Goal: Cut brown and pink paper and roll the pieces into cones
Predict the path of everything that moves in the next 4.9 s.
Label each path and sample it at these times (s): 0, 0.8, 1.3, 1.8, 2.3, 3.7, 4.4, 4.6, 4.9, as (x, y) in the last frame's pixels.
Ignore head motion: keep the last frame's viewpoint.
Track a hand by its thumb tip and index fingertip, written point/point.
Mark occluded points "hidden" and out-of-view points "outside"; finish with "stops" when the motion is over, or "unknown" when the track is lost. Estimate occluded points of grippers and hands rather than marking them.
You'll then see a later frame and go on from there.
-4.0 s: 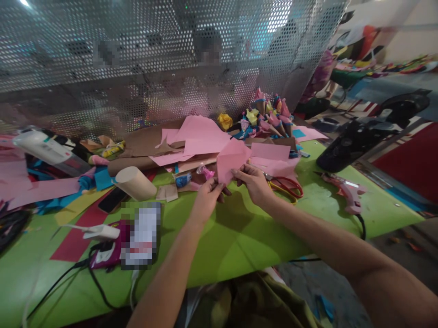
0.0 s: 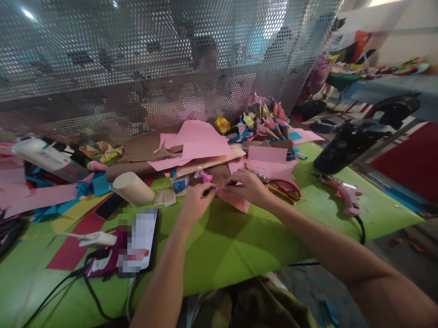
small folded pink paper: (233, 199) (223, 182) (222, 178) (225, 179) (227, 185) (220, 191) (225, 182) stops
left hand: (217, 190)/(219, 192) (209, 183)/(213, 185) (206, 180)/(209, 175) (209, 180)/(213, 178) (213, 184)/(217, 177) (206, 183)/(210, 175) (215, 189)/(221, 177) (215, 186)/(219, 176) (214, 184)/(219, 175)
right hand: (221, 187)/(224, 191) (229, 175)/(229, 163) (231, 175)/(226, 163) (235, 176)/(225, 164) (226, 184)/(220, 176) (233, 186)/(212, 180) (226, 182)/(220, 182) (222, 185)/(220, 180) (223, 185)/(218, 183)

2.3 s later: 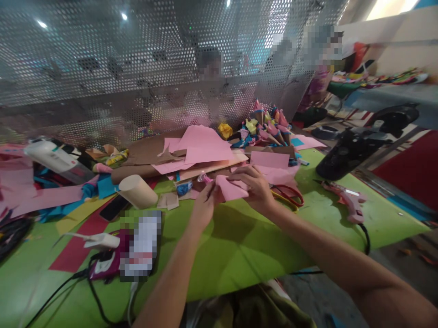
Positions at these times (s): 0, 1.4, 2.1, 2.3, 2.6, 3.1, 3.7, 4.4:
small folded pink paper: (231, 189) (223, 194) (229, 185) (230, 187) (231, 188) (228, 187) (224, 188) (218, 191)
left hand: (217, 187)/(220, 181) (210, 186)/(213, 178) (219, 192)/(225, 181) (219, 189)/(223, 180) (218, 188)/(222, 179) (222, 192)/(228, 184) (221, 189)/(224, 188) (208, 181)/(208, 182)
right hand: (229, 187)/(224, 180) (236, 190)/(216, 183) (229, 186)/(223, 186) (225, 189)/(223, 184) (226, 189)/(222, 186) (230, 187)/(226, 189) (227, 188)/(224, 190) (225, 188)/(228, 192)

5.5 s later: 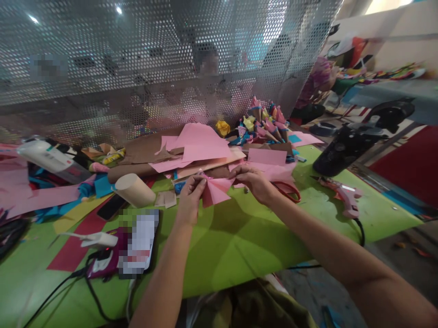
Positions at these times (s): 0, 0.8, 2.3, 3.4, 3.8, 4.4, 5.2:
small folded pink paper: (217, 190) (226, 200) (216, 188) (218, 192) (217, 195) (217, 190) (219, 191)
left hand: (210, 180)/(206, 182) (219, 184)/(219, 186) (207, 178)/(204, 182) (218, 183)/(217, 186) (214, 182)/(214, 185) (216, 184)/(214, 185) (223, 193)/(221, 190)
right hand: (234, 179)/(231, 177) (220, 189)/(229, 190) (225, 182)/(230, 184) (220, 191)/(225, 191) (219, 191)/(227, 192) (222, 187)/(229, 188) (222, 187)/(225, 188)

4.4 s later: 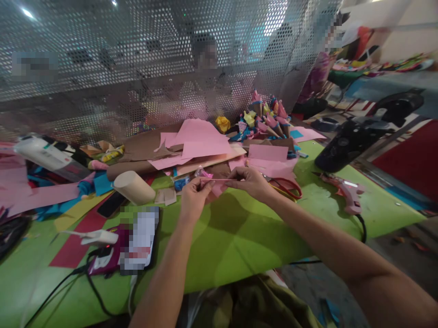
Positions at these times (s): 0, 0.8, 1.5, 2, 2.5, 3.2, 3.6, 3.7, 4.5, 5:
small folded pink paper: (217, 187) (219, 188) (228, 191) (229, 190) (231, 197) (229, 187) (223, 184) (220, 185) (219, 191) (216, 187)
left hand: (216, 181)/(214, 182) (223, 191)/(221, 187) (222, 188)/(225, 190) (219, 187)/(223, 186) (219, 189)/(224, 191) (208, 178)/(210, 183) (222, 183)/(220, 184) (217, 181)/(216, 184) (217, 184)/(214, 180) (212, 179)/(216, 177)
right hand: (222, 185)/(229, 185) (222, 184)/(225, 185) (223, 180)/(227, 183) (224, 179)/(229, 181) (222, 184)/(227, 186) (229, 175)/(234, 177) (226, 176)/(231, 178) (225, 179)/(230, 179) (227, 183)/(226, 178) (228, 181)/(226, 179)

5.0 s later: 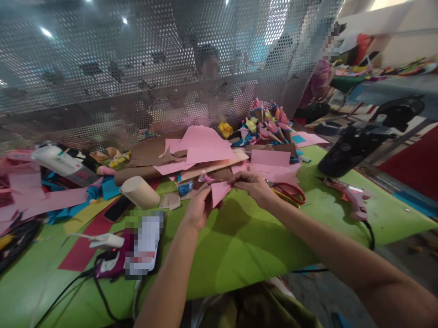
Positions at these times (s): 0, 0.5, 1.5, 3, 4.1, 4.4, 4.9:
small folded pink paper: (219, 191) (220, 190) (221, 186) (221, 187) (217, 182) (224, 182) (230, 188)
left hand: (216, 183)/(219, 182) (227, 189)/(223, 185) (228, 192)/(223, 181) (232, 191)/(224, 190) (216, 185)/(216, 196) (223, 189)/(222, 197) (227, 195)/(226, 195)
right hand: (232, 186)/(229, 184) (229, 185)/(227, 184) (234, 181)/(234, 181) (228, 181)/(235, 188) (221, 195)/(226, 190) (226, 184)/(232, 184) (229, 184)/(230, 181)

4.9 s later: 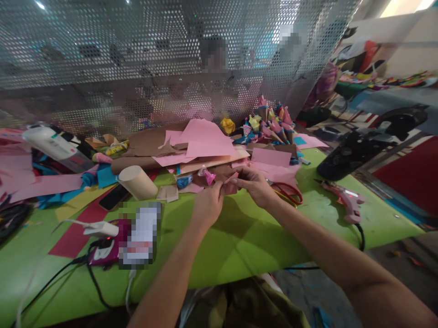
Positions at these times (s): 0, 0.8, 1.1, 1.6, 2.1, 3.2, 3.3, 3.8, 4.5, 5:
small folded pink paper: (230, 184) (229, 184) (230, 188) (221, 180) (219, 183) (226, 188) (227, 189) (227, 187) (223, 185) (219, 182)
left hand: (226, 190)/(225, 190) (227, 188)/(229, 191) (227, 187)/(228, 189) (218, 180)/(219, 182) (217, 178)/(221, 176) (219, 185)/(218, 190) (220, 185)/(219, 189) (218, 179)/(216, 184) (225, 184)/(221, 185) (227, 185)/(222, 184)
right hand: (230, 180)/(231, 177) (229, 178)/(233, 178) (227, 180)/(231, 181) (224, 186)/(231, 195) (223, 188)/(230, 197) (228, 182)/(229, 182) (227, 182)/(228, 183) (227, 180)/(230, 185) (227, 182)/(228, 186) (225, 183)/(224, 182)

